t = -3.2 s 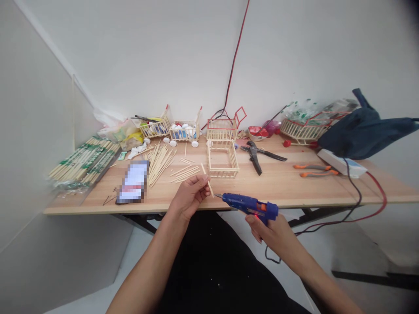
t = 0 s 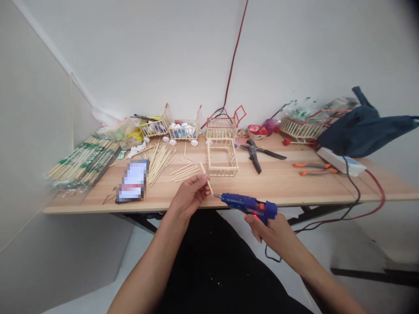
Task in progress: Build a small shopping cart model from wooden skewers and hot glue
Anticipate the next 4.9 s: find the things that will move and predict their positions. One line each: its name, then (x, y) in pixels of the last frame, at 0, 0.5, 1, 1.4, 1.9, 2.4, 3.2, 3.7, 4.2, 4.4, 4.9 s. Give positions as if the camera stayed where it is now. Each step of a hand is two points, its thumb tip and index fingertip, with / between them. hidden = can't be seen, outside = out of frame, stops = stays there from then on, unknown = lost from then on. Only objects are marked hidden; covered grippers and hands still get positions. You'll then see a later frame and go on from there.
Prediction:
blue hot glue gun: (250, 206) (263, 204) (291, 181) (310, 165) (312, 166) (314, 167) (319, 168) stops
short wooden skewer piece: (207, 180) (205, 178) (199, 173) (187, 170) (190, 168) (189, 165) (213, 149) (226, 154) (229, 159) stops
left hand: (211, 177)/(208, 181) (208, 175)/(206, 178) (202, 170)/(199, 173) (191, 167)/(187, 169) (193, 167)/(189, 168) (195, 163)/(191, 166) (217, 150)/(210, 151) (222, 156)/(224, 158) (224, 160)/(226, 162) stops
right hand: (243, 211)/(241, 221) (249, 212)/(254, 209) (283, 184)/(291, 186) (306, 172)/(312, 166) (313, 174)/(314, 167) unknown

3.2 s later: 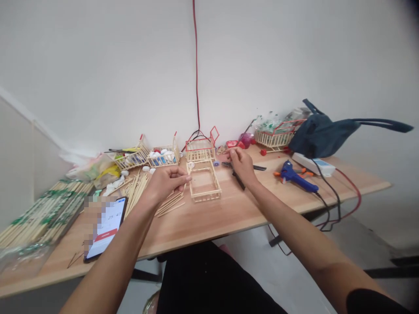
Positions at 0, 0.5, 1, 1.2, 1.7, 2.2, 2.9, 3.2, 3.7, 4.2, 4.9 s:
short wooden skewer piece: (190, 180) (206, 180) (210, 184) (210, 184) stops
left hand: (194, 180)/(188, 181) (202, 182)/(205, 184) (205, 185)/(208, 187) (206, 186)/(208, 189) (207, 187)/(208, 190) (206, 187)/(209, 190) (206, 187)/(209, 192) (207, 183)/(210, 187) (183, 182)/(187, 182) (197, 188)/(198, 189) (210, 188)/(208, 191)

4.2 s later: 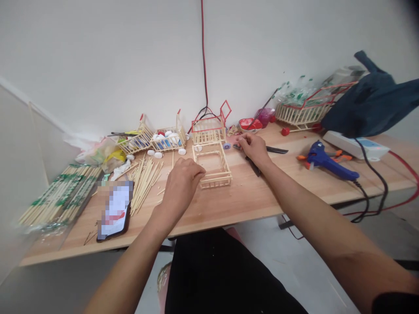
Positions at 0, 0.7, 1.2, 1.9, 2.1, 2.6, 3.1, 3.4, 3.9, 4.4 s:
left hand: (203, 174)/(204, 175) (218, 175)/(216, 177) (217, 173)/(215, 178) (186, 157)/(195, 155) (182, 169)/(189, 165) (230, 207)/(222, 178) (232, 203)/(221, 175) (230, 201)/(221, 175) (234, 199)/(221, 172) (233, 199)/(221, 172)

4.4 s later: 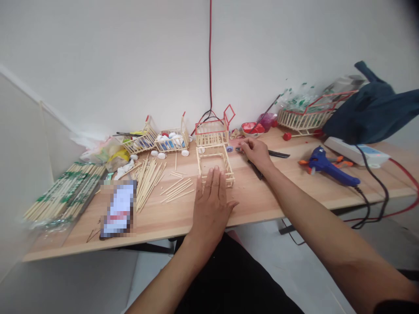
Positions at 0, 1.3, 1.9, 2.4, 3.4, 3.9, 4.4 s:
short wooden skewer piece: hidden hidden hidden hidden (185, 204) (181, 217) (175, 223)
left hand: (236, 201)/(224, 174) (239, 200)/(228, 173) (238, 199)/(228, 173) (222, 194)/(218, 172) (178, 202)/(181, 203) (171, 214)/(179, 211) (173, 224)/(176, 221)
right hand: (242, 143)/(240, 146) (241, 144)/(239, 146) (241, 144)/(240, 146) (242, 144)/(240, 147) (256, 136)/(251, 139) unknown

